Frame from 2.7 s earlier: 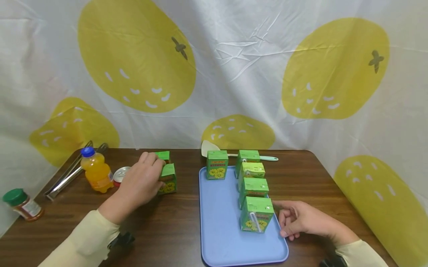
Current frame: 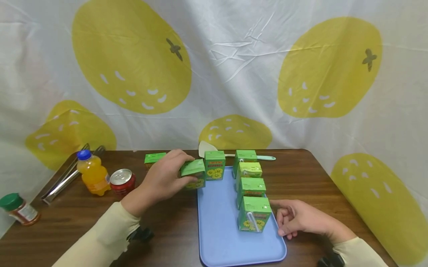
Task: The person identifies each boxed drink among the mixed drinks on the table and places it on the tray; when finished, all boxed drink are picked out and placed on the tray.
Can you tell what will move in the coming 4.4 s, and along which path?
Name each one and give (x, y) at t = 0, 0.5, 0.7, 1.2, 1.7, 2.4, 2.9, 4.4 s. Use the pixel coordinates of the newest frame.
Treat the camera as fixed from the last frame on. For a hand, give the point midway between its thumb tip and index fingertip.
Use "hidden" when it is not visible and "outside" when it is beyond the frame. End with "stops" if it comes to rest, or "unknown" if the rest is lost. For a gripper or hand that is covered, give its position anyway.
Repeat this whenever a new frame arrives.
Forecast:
green drink carton with yellow flowers: (193, 174) (206, 175) (211, 177) (215, 179) stops
left hand: (199, 169) (211, 169) (216, 171) (221, 171) (221, 172) (222, 172) (220, 170) (190, 151)

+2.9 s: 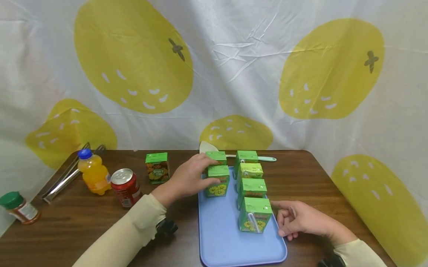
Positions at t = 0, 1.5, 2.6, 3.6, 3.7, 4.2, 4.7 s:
left hand: (221, 171) (191, 151) (169, 152) (166, 160) (165, 160) stops

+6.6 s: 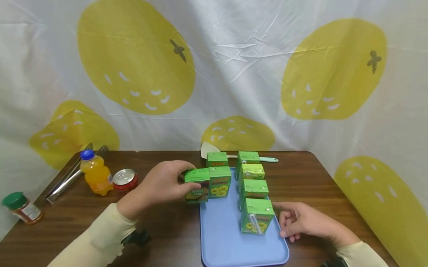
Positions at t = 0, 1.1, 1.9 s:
green drink carton with brown picture: (197, 186) (217, 196) (222, 199)
left hand: (201, 178) (220, 187) (225, 189)

